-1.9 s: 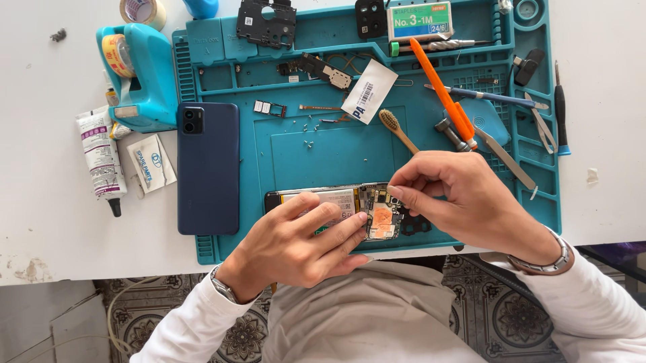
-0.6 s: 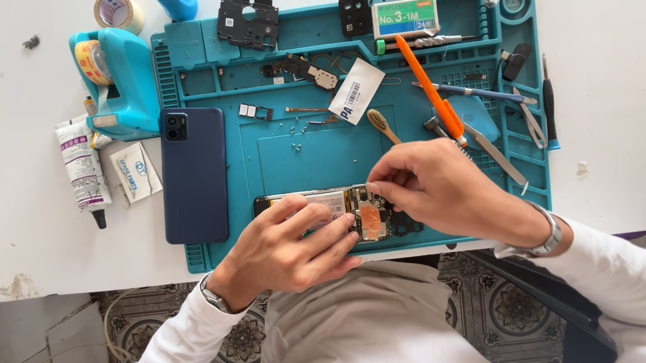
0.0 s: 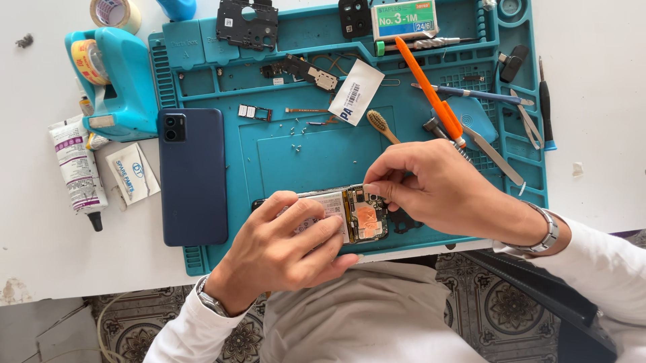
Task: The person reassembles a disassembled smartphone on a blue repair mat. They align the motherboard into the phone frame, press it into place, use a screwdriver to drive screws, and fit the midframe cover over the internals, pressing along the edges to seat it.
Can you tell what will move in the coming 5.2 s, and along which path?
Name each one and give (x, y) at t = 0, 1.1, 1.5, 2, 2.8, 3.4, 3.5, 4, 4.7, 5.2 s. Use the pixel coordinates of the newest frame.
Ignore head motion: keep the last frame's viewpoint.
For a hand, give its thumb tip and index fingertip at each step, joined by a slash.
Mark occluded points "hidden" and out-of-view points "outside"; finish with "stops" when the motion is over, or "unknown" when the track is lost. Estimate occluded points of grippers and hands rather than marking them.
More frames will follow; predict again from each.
left hand: (353, 254)/(330, 237) (356, 262)/(343, 204) (350, 257)/(348, 210) (350, 255)/(345, 211) (349, 254)/(346, 212) (348, 252)/(344, 212) (349, 252)/(346, 205) (356, 252)/(361, 216) (377, 261)/(372, 183) (384, 255)/(371, 187)
right hand: (372, 190)/(372, 186) (380, 201)/(378, 196) (379, 202)/(378, 196) (379, 202)/(377, 197) (379, 201)/(377, 194) (378, 205)/(373, 196) (379, 206)/(372, 197) (386, 224)/(378, 194) (398, 252)/(392, 188) (401, 252)/(390, 189)

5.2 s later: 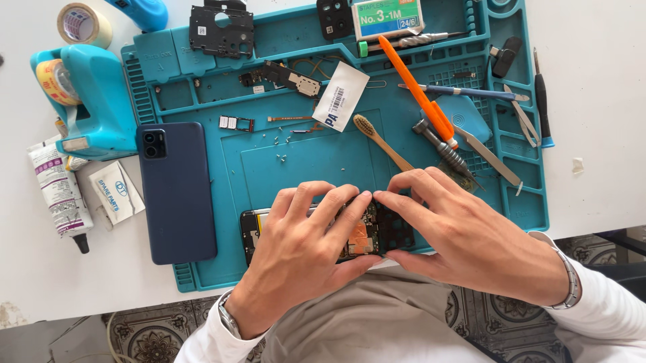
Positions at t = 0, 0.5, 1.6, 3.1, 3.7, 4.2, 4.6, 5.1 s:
left hand: (378, 263)/(361, 193) (378, 258)/(364, 194) (360, 258)/(342, 210) (333, 232)/(324, 221) (365, 265)/(337, 206) (363, 272)/(345, 209) (363, 278)/(358, 236) (362, 278)/(357, 237)
right hand: (396, 258)/(381, 194) (396, 277)/(379, 216) (371, 245)/(370, 206) (375, 243)/(370, 201) (372, 253)/(370, 205) (376, 260)/(369, 206) (381, 272)/(378, 259) (382, 269)/(375, 255)

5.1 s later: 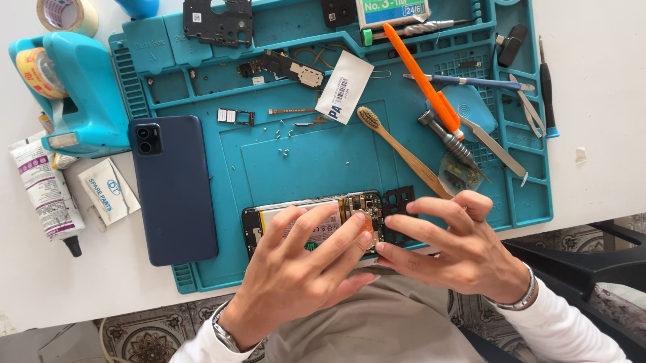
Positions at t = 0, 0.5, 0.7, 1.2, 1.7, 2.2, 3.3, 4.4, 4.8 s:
left hand: (368, 273)/(362, 232) (371, 272)/(358, 236) (371, 271)/(358, 237) (371, 270)/(359, 230) (369, 272)/(357, 230) (367, 274)/(355, 238) (372, 271)/(358, 231) (379, 267)/(354, 213) (372, 264)/(353, 214)
right hand: (387, 263)/(380, 249) (375, 262)/(383, 224) (377, 265)/(382, 225) (378, 270)/(372, 238) (379, 266)/(373, 237) (381, 270)/(381, 247) (380, 268)/(381, 236) (377, 264)/(391, 210) (373, 266)/(382, 212)

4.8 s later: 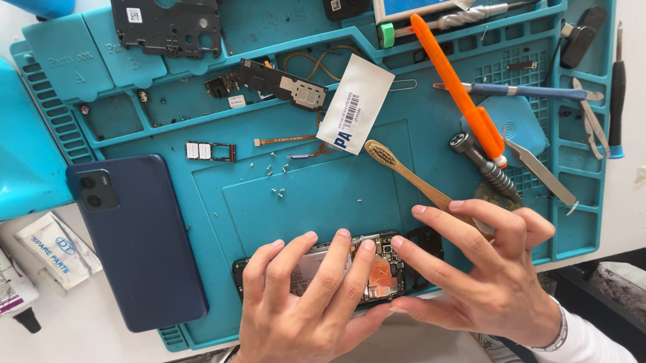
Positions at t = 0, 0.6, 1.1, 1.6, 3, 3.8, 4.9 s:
opened smartphone with exposed battery and motherboard: (319, 278) (319, 278) (319, 278) (319, 278) (319, 278) (322, 277) (341, 295)
left hand: (387, 301)/(365, 248) (380, 295)/(377, 271) (380, 293)/(380, 276) (391, 305)/(392, 258) (368, 294)/(366, 242) (369, 304)/(343, 235) (379, 287)/(346, 205)
right hand: (388, 306)/(399, 245) (396, 294)/(420, 230) (401, 289)/(410, 235) (411, 297)/(421, 233) (383, 304)/(389, 275) (387, 305)/(391, 281) outside/(411, 280)

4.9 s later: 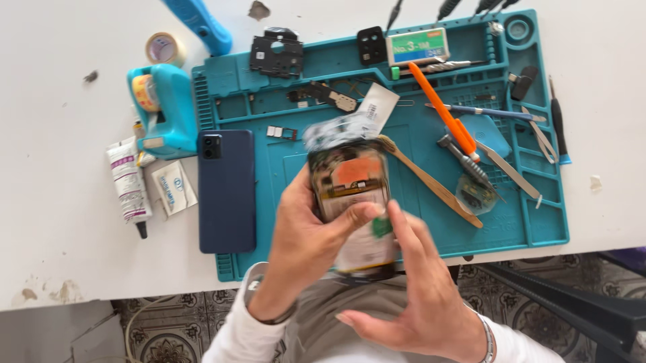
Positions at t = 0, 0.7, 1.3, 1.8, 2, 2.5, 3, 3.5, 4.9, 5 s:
opened smartphone with exposed battery and motherboard: (353, 210) (387, 265) (388, 268) (366, 237) (355, 228) (360, 230) (365, 232) (374, 237) (374, 254) (375, 254)
left hand: (378, 204)/(362, 166) (335, 250)/(313, 241) (334, 273)/(324, 280) (313, 266)/(348, 204) (315, 219)/(359, 184) (346, 211)/(376, 200) (365, 218)/(379, 193) (380, 223)/(390, 202) (390, 274)/(379, 193) (388, 274)/(371, 190)
right hand: (347, 312)/(401, 210) (424, 323)/(388, 219) (424, 327)/(390, 222) (370, 300)/(396, 203) (381, 273)/(393, 209) (384, 240)/(375, 211) (391, 234)/(381, 214) (383, 222)/(379, 190) (370, 240)/(359, 203) (378, 247)/(356, 216)

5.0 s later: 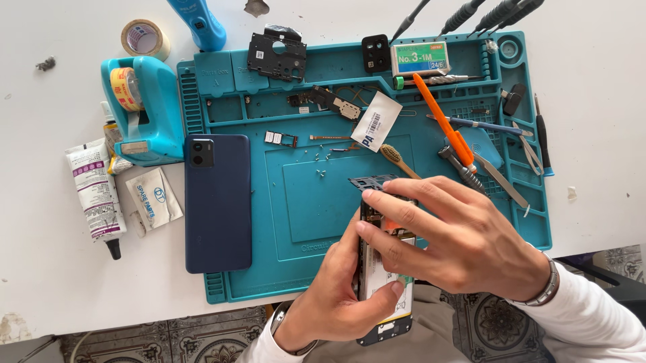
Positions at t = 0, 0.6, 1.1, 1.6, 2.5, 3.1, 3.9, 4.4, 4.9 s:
opened smartphone with exposed battery and motherboard: (386, 268) (383, 272) (384, 275) (385, 264) (381, 261) (379, 254) (385, 262) stops
left hand: (394, 287)/(374, 200) (386, 286)/(379, 197) (383, 288)/(381, 202) (364, 247)/(383, 214) (374, 233)/(388, 232) (352, 231)/(378, 209) (378, 230)/(395, 224) stops
right hand: (385, 260)/(366, 228) (380, 256)/(379, 219) (380, 253)/(379, 219) (399, 258)/(418, 206) (398, 230)/(403, 224) (402, 207)/(400, 205) (395, 226)/(397, 222) (401, 226)/(395, 217) (392, 225)/(393, 220)

